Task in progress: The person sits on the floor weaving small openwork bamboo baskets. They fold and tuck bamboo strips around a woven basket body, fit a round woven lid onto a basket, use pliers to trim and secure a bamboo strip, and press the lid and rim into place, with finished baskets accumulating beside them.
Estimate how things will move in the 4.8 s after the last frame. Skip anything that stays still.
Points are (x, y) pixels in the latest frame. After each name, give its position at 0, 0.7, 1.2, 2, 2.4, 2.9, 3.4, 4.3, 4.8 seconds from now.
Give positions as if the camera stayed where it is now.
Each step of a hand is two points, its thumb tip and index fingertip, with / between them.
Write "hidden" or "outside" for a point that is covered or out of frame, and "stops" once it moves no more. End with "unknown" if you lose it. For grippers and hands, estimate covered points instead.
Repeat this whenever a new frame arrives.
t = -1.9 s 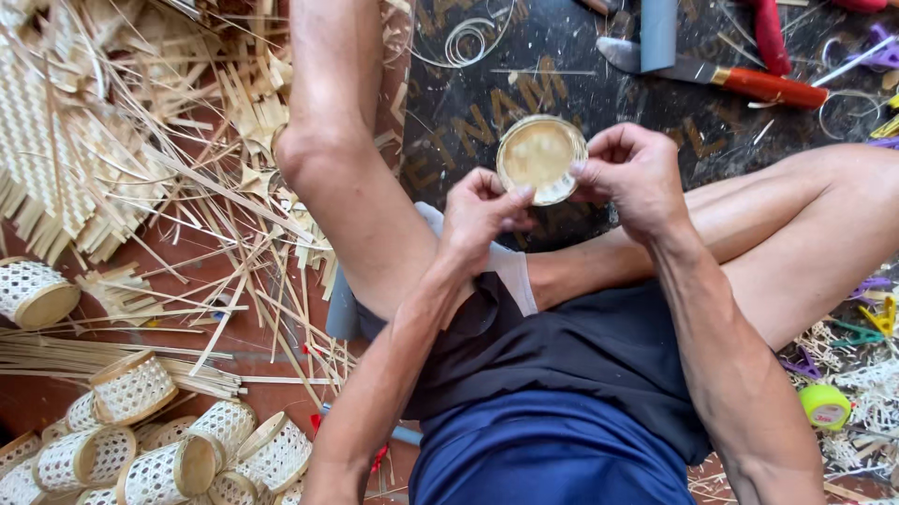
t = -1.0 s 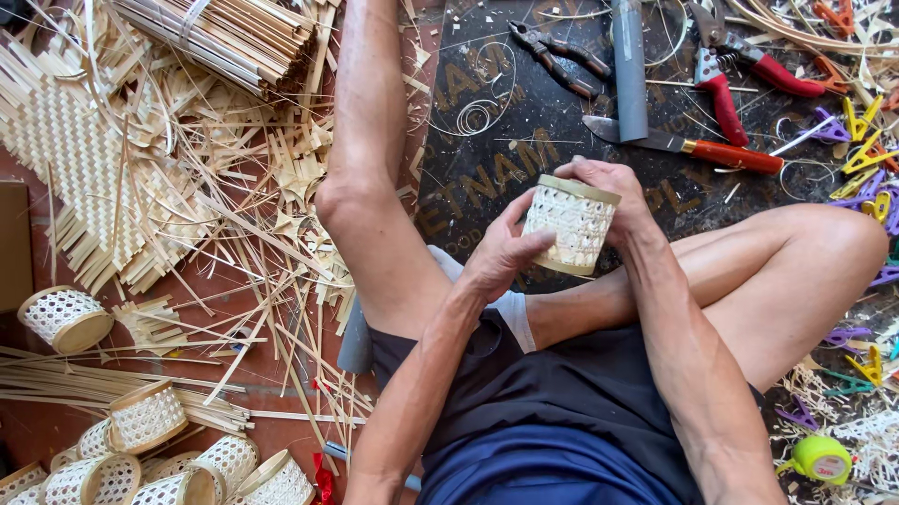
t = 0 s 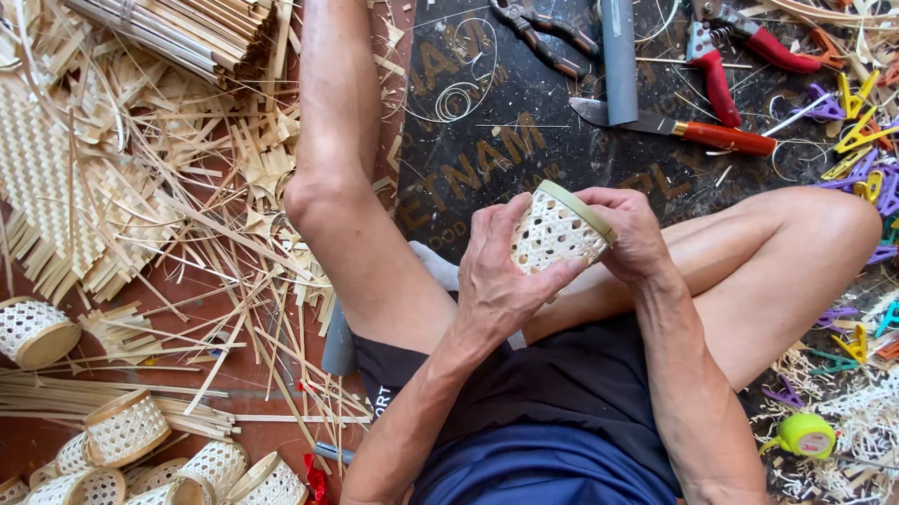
small openwork bamboo basket: (559, 233) (532, 239) (537, 234) (549, 227) (539, 274) (527, 275) (526, 287) (533, 301) (537, 304)
left hand: (577, 269)/(524, 198) (506, 236)/(498, 218) (502, 235)/(502, 220) (548, 236)/(522, 187) (544, 228)/(531, 226) (515, 242)/(514, 218) (527, 243)/(511, 235) (524, 257)/(512, 255) (516, 274)/(512, 265)
right hand: (575, 205)/(558, 197) (567, 224)/(567, 208) (578, 208)/(568, 206) (578, 204)/(572, 199) (551, 245)/(549, 227) (538, 236)/(557, 229) (540, 247)/(560, 242) (543, 269)/(569, 257) (549, 270)/(561, 263)

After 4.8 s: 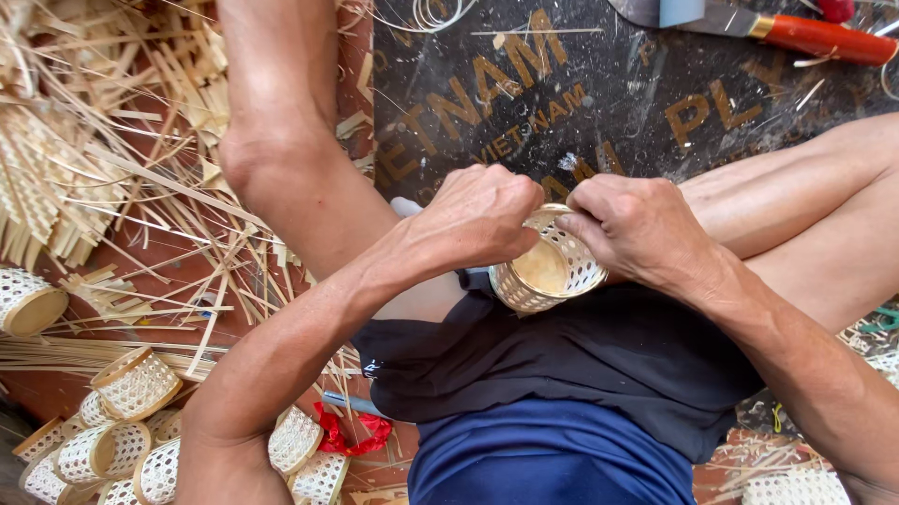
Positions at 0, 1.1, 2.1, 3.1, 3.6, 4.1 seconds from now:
small openwork bamboo basket: (548, 262) (548, 256) (572, 234) (577, 231) (554, 215) (550, 201)
left hand: (525, 228)/(519, 215) (553, 196)/(540, 192) (540, 281)/(577, 182) (550, 264)/(581, 181) (527, 273)/(533, 163) (504, 211)/(505, 191)
right hand: (564, 221)/(578, 213) (576, 211)/(596, 206) (551, 294)/(557, 264) (543, 282)/(557, 261) (590, 207)/(605, 199) (583, 190)/(594, 180)

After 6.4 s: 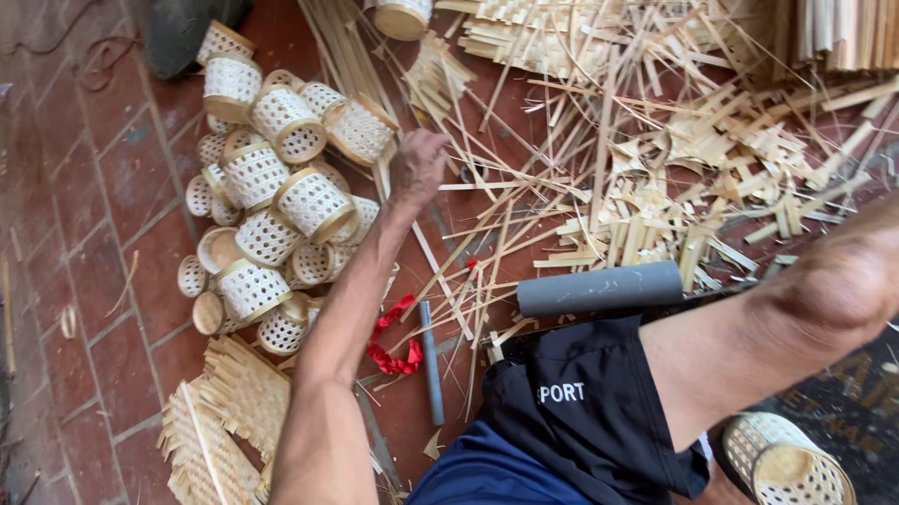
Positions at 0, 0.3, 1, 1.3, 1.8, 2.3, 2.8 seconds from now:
long thin bamboo strip: (492, 185) (543, 176) (703, 313) (735, 344) (755, 360) (762, 370) (747, 374)
left hand: (450, 133)/(456, 124) (512, 188)/(526, 179) (849, 427)/(882, 420) (830, 504)/(870, 502) outside outside outside

